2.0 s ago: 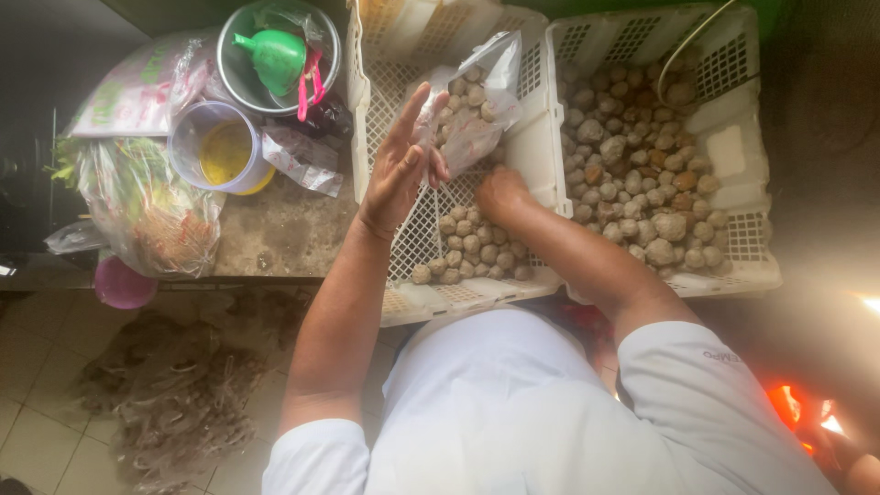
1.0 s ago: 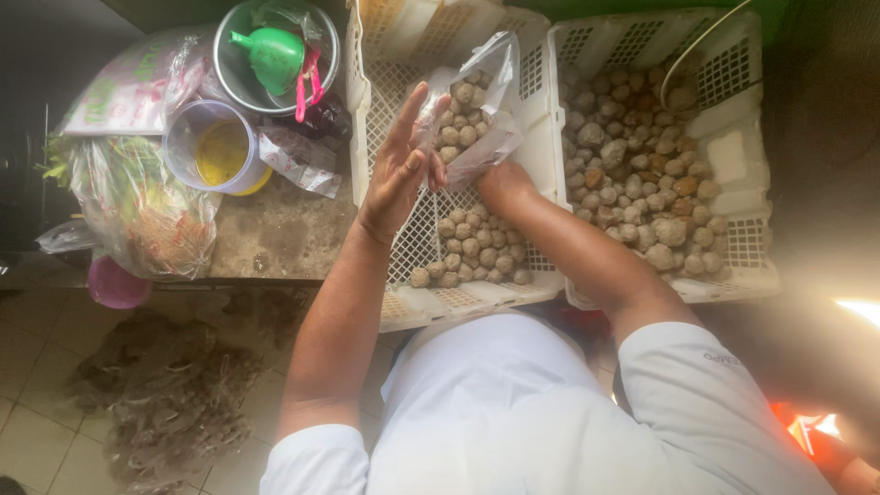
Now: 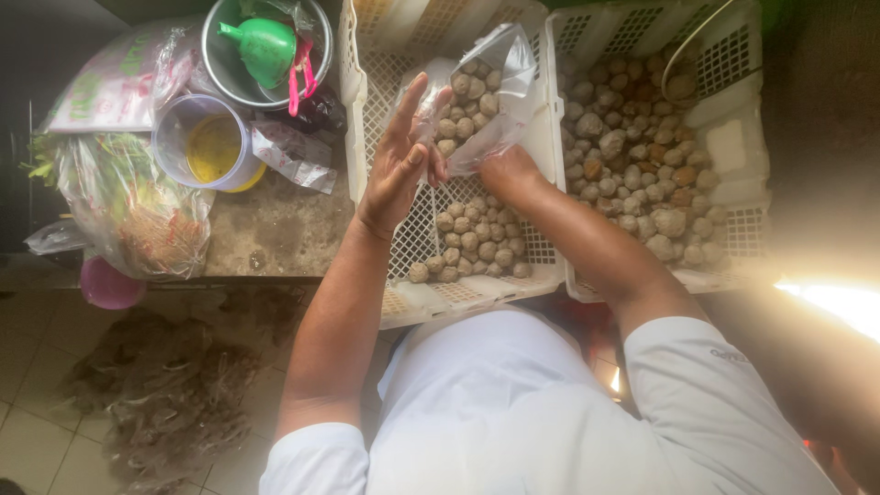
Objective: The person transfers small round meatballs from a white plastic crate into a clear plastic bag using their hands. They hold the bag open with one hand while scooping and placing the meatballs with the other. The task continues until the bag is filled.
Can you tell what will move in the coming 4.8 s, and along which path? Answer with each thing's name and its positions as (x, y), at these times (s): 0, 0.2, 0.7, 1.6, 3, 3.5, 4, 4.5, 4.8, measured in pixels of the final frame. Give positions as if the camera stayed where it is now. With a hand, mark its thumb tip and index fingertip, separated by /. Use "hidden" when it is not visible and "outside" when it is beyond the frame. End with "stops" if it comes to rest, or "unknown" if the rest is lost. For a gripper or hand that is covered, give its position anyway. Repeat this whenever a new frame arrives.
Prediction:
right hand: (482, 163)/(478, 159) (485, 172)/(480, 157) (486, 189)/(483, 183) (449, 219)/(441, 209) (450, 224)/(440, 215) (463, 144)/(461, 136) (462, 224)/(459, 219) (465, 152)/(459, 141) (467, 247)/(455, 230)

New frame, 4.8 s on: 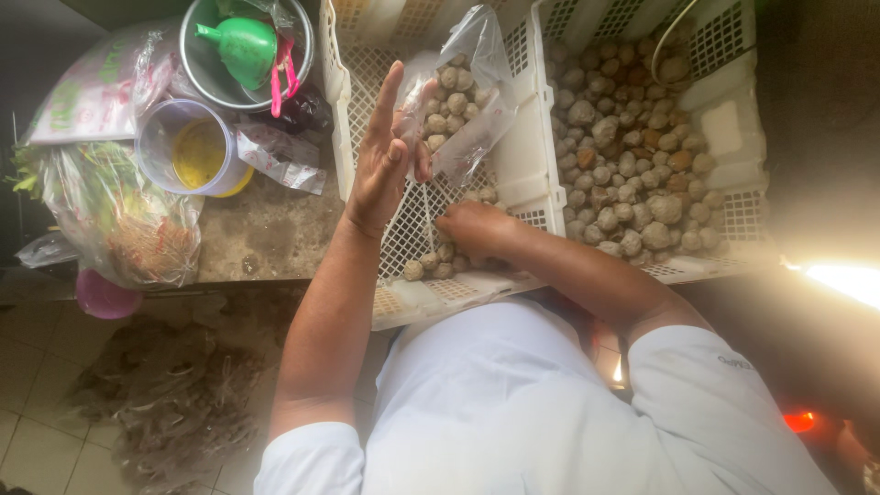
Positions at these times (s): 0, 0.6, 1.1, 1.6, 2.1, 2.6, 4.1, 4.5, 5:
clear plastic bag: (461, 99) (451, 84) (444, 87) (453, 91) (450, 79) (458, 91) (445, 88) (450, 75) (448, 72)
small round meatball: hidden hidden hidden hidden hidden hidden hidden (449, 133) (445, 104)
right hand: (458, 244)/(445, 227) (463, 161)/(447, 165) (462, 92)/(457, 61) (458, 235)/(453, 228) (446, 161)/(435, 161) (466, 202)/(459, 195) (468, 169)/(453, 178) (448, 131)/(430, 130) (444, 98)/(439, 86)

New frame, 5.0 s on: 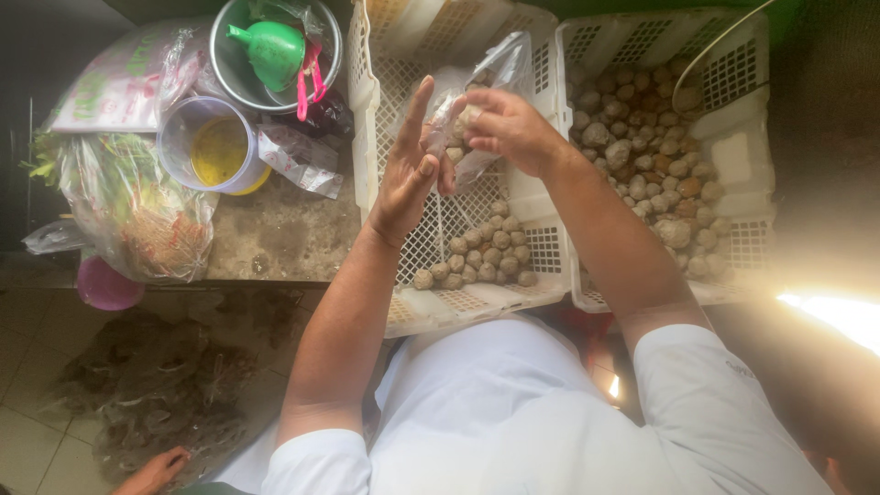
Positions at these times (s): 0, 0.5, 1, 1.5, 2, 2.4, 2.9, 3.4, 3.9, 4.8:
clear plastic bag: (484, 91) (478, 108) (487, 107) (482, 98) (490, 99) (487, 94) (481, 114) (484, 94) (477, 112) (476, 113)
left hand: (434, 162)/(424, 79) (435, 159)/(424, 75) (433, 163)/(420, 79) (415, 128)/(397, 81) (428, 182)/(403, 110) (434, 184)/(413, 109) (405, 178)/(389, 109) (414, 177)/(394, 110) (409, 177)/(388, 110) (420, 180)/(397, 108)
right hand: (471, 113)/(465, 100) (484, 215)/(482, 210) (486, 214)/(478, 200) (464, 243)/(440, 221) (436, 281)/(428, 271) (479, 157)/(464, 141) (462, 244)/(458, 235) (463, 135)/(452, 121) (455, 252)/(452, 249) (479, 236)/(475, 226)

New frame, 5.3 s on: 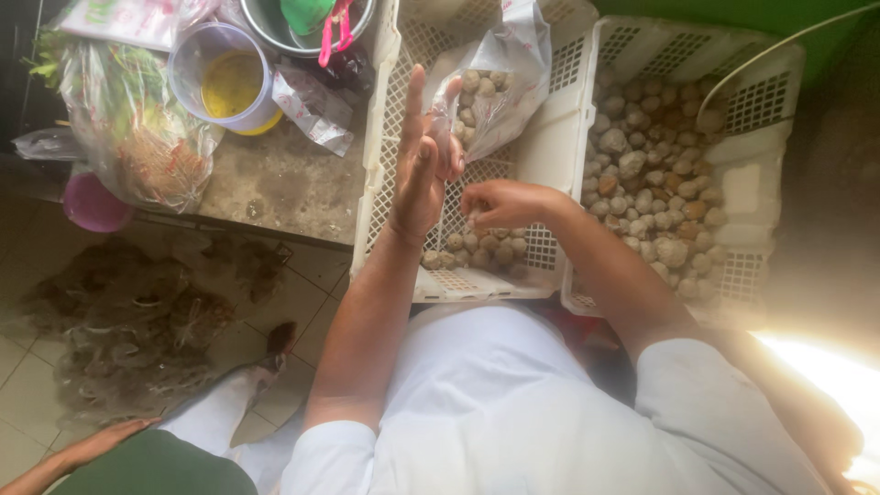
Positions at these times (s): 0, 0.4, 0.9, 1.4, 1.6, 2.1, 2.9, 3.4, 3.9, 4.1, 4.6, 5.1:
clear plastic bag: (495, 87) (497, 81) (506, 83) (499, 74) (511, 59) (503, 76) (499, 79) (506, 83) (506, 62) (507, 77) stops
small round meatball: hidden hidden hidden (504, 163) (486, 82) hidden hidden hidden hidden hidden hidden hidden
right hand: (470, 213)/(465, 211) (488, 95)/(486, 73) (490, 216)/(488, 206) (486, 170)/(475, 175) (493, 78)/(482, 68) (499, 209)/(490, 204) (493, 98)/(491, 92) (498, 203)/(490, 191) (490, 111)/(489, 101) (467, 225)/(462, 214) (465, 203)/(463, 209) (461, 163)/(466, 160)

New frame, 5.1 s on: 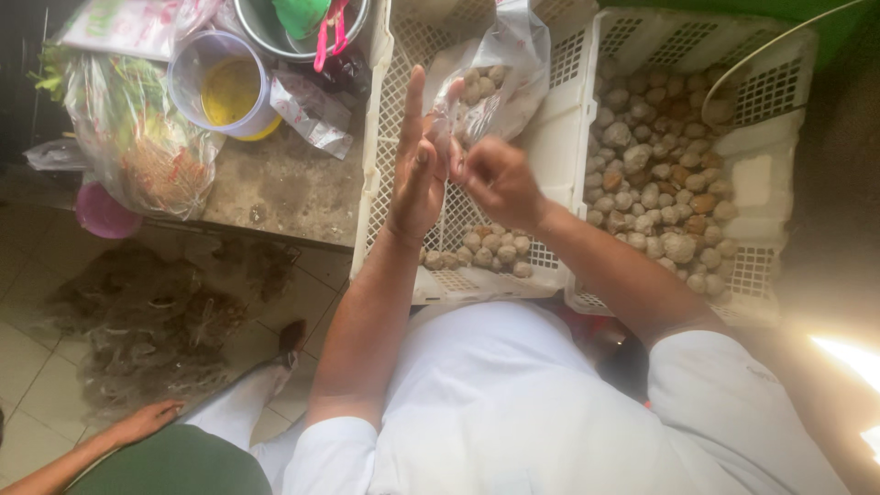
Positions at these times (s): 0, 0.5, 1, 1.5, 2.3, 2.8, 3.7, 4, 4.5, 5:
right hand: (459, 169)/(464, 166) (432, 254)/(412, 251) (488, 136)/(492, 116) (432, 264)/(420, 257) (498, 167)/(504, 162) (438, 258)/(435, 248) (466, 253)/(459, 241) (472, 233)/(467, 230) (480, 212)/(470, 201) (471, 244)/(459, 234)

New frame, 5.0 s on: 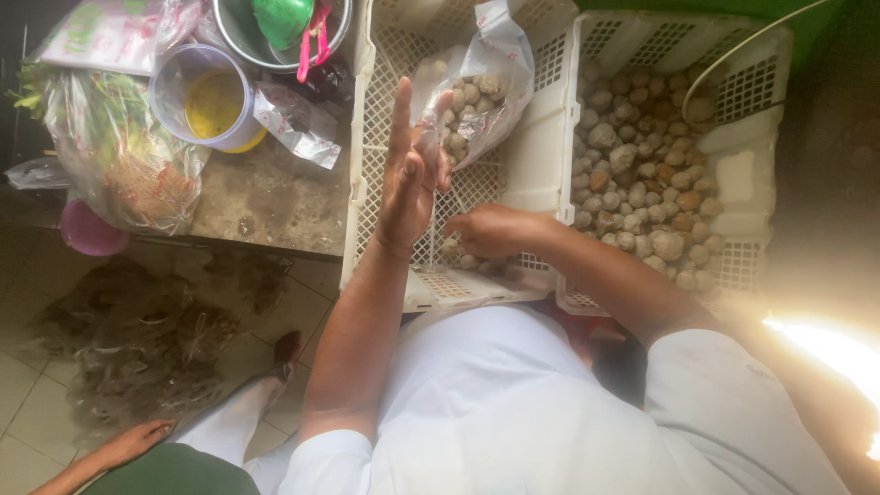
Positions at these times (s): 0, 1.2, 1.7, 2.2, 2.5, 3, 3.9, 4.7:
clear plastic bag: (483, 91) (489, 92) (490, 96) (487, 92) (495, 77) (490, 94) (490, 98) (483, 84)
small round meatball: hidden hidden hidden hidden hidden hidden (435, 270) (487, 137)
right hand: (461, 248)/(449, 238) (484, 171)/(468, 169) (497, 239)/(491, 230) (495, 234)/(489, 227) (475, 153)/(469, 141) (496, 202)/(485, 181) (455, 258)/(439, 228) (490, 116)/(470, 119)

